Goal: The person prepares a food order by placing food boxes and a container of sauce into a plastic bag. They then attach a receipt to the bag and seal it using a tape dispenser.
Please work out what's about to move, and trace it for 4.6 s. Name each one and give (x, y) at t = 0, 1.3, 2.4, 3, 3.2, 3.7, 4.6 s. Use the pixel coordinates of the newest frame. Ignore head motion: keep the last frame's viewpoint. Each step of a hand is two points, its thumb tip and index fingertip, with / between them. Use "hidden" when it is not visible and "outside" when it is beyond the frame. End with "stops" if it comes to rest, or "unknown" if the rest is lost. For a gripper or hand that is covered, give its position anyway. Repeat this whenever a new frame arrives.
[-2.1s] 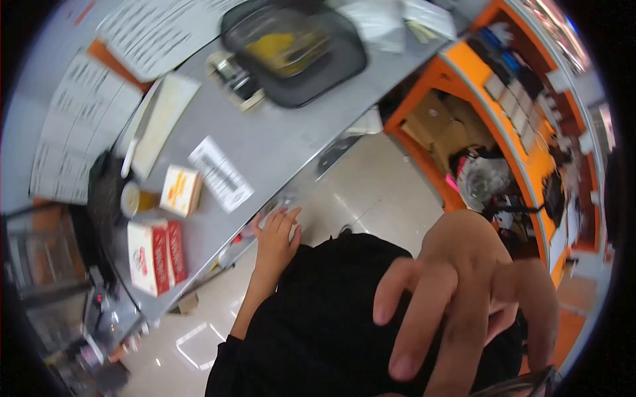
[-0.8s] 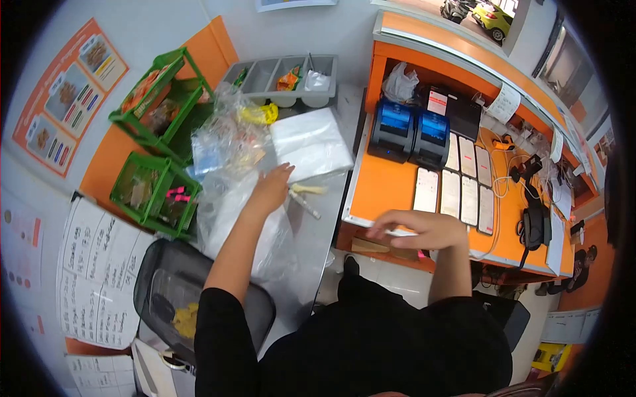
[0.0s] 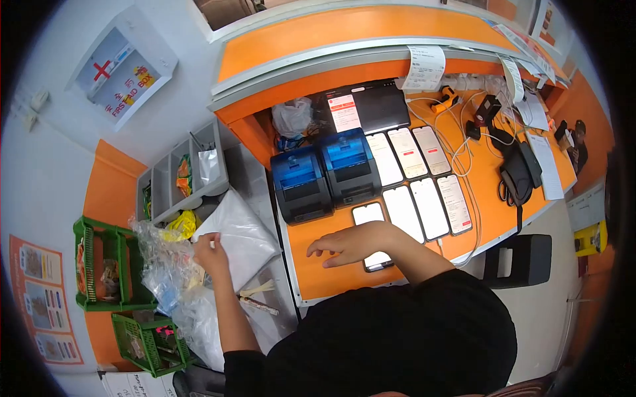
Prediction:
large clear plastic bag: (238, 236) (205, 250) (289, 261) (266, 252) (235, 282) (246, 271) (249, 269)
left hand: (218, 236)/(215, 237) (151, 232)/(154, 231) (250, 278)/(260, 268) (222, 282)/(222, 282) (224, 287)/(228, 285) (226, 296)/(217, 297) (209, 305)/(200, 303)
right hand: (326, 266)/(314, 253) (386, 139)/(378, 123) (303, 219)/(292, 228) (289, 205)/(283, 194) (262, 270)/(254, 259) (276, 249)/(268, 248) (268, 218)/(272, 226)

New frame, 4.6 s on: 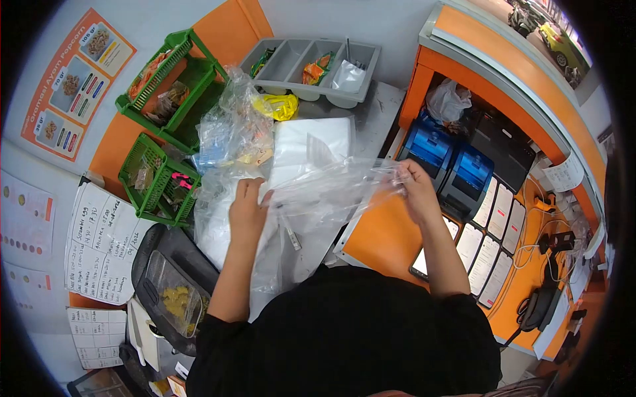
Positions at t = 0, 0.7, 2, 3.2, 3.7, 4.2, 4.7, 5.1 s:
large clear plastic bag: (333, 191) (263, 170) (273, 168) (278, 175) (285, 180) (284, 180) (292, 176) (299, 180)
left hand: (268, 192)/(262, 183) (244, 180)/(243, 179) (254, 178)/(256, 178) (253, 185)/(253, 185) (264, 186)/(265, 187) (244, 186)/(246, 184) (341, 247)/(338, 219) (210, 180)/(215, 151)
right hand: (399, 165)/(396, 174) (345, 77)/(341, 73) (344, 75)/(348, 67) (356, 56)/(364, 61) (332, 83)/(341, 72) (356, 63)/(359, 65) (252, 198)/(247, 189) (315, 210)/(303, 199)

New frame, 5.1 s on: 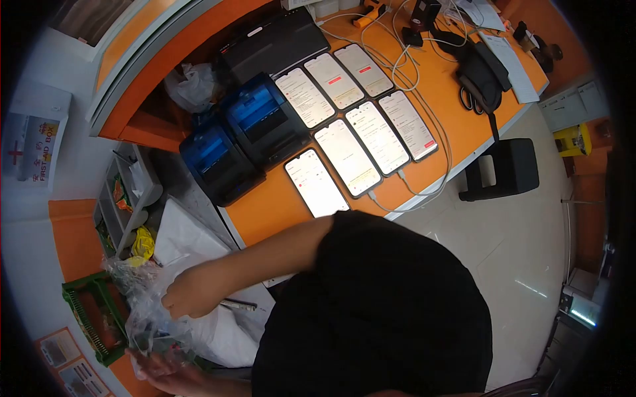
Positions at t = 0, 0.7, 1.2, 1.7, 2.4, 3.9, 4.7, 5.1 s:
large clear plastic bag: (164, 313) (185, 317) (228, 317) (221, 344) outside outside outside outside
left hand: (138, 374)/(128, 354) (140, 366)/(130, 349) (274, 391)/(271, 347) outside/(147, 389) outside unknown
right hand: (191, 313)/(182, 315) (313, 175)/(295, 141) (220, 316)/(209, 310) (248, 334)/(240, 331) outside outside outside outside

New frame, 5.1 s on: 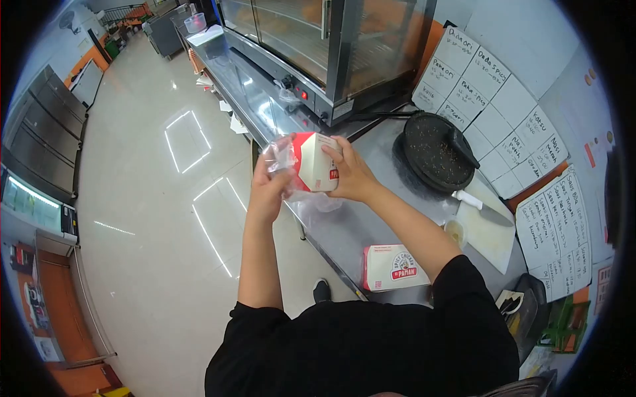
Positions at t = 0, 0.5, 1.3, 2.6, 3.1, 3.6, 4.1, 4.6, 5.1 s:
large clear plastic bag: (298, 184) (333, 192) (341, 195) (348, 197) (377, 213) (384, 219) (427, 211) (344, 229) (352, 211)
red and white food box: (313, 162) (361, 189) (366, 191) (348, 199) (355, 205) (357, 219) stops
red and white food box: (396, 267) (396, 267) (396, 267) (396, 267) (396, 267) (392, 267) (367, 244) (370, 166) (356, 187)
left hand: (291, 172)/(285, 141) (340, 193)/(360, 175) (363, 216)/(365, 169) (309, 188)/(314, 183) (341, 187)/(346, 154) (325, 204)/(326, 167) (311, 203)/(309, 185) (329, 216)/(318, 173) (317, 181)/(288, 136)
right hand: (326, 190)/(325, 146) (353, 211)/(329, 191) (395, 180)/(390, 180) (329, 216)/(326, 181) (363, 215)/(356, 192) (402, 282)/(393, 252) (398, 289)/(382, 210) (364, 173)/(406, 149) (366, 222)/(367, 176)

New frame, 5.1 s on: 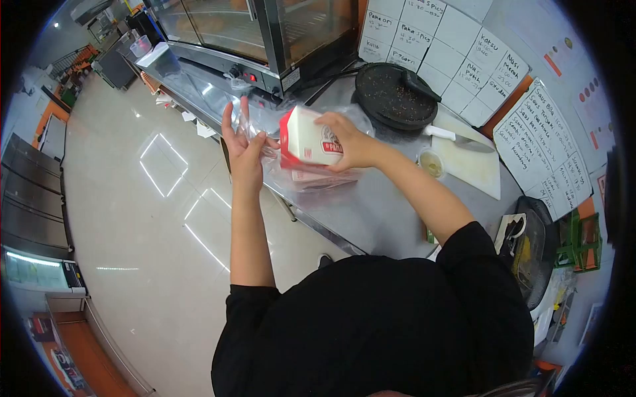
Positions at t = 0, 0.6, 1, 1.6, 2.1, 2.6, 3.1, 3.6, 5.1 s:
large clear plastic bag: (308, 154) (328, 140) (327, 138) (330, 147) (340, 139) stops
red and white food box: (316, 141) (326, 149) stops
small white box with yellow lettering: (431, 234) (431, 234) (439, 222) (328, 131) (342, 131) stops
left hand: (267, 135)/(231, 104) (288, 146)/(256, 100) (287, 140)/(259, 97) (301, 149)/(279, 100) (444, 260)/(451, 256) (520, 291)/(526, 292) unknown
right hand: (332, 168)/(318, 123) (477, 190)/(474, 175) (447, 247)/(439, 205) (338, 157)/(324, 114) (525, 250)/(531, 231) (549, 313)/(553, 305) unknown

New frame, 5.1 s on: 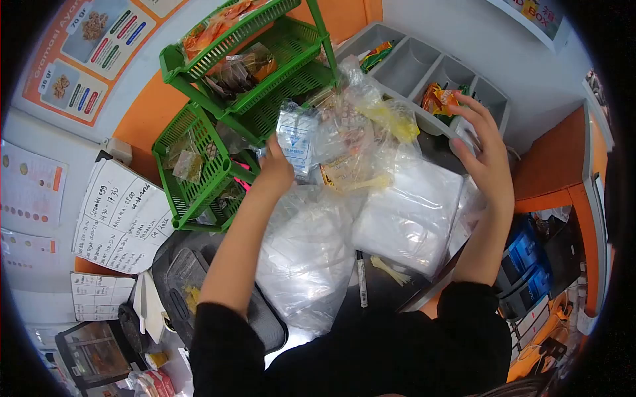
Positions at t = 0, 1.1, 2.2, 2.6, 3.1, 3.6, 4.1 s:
black drinking straw: (474, 139) (334, 161) (387, 178) (386, 177) (406, 140) hidden hidden
blue-printed pack of plastic bags: (296, 137) (323, 202) (365, 235) (368, 236) (366, 235) (295, 190) outside
small clear plastic bag: hidden hidden hidden (380, 191) (384, 167) (478, 139) outside
left hand: (285, 166)/(270, 134) (287, 214)/(305, 199) (334, 232)/(344, 223) (336, 233)/(351, 225) (337, 242)/(345, 230) (289, 233)/(269, 196) outside
right hand: (459, 141)/(454, 109) (344, 143)/(341, 133) (383, 197)/(376, 185) (381, 200)/(384, 182) (388, 135)/(390, 138) (510, 109)/(489, 108) outside

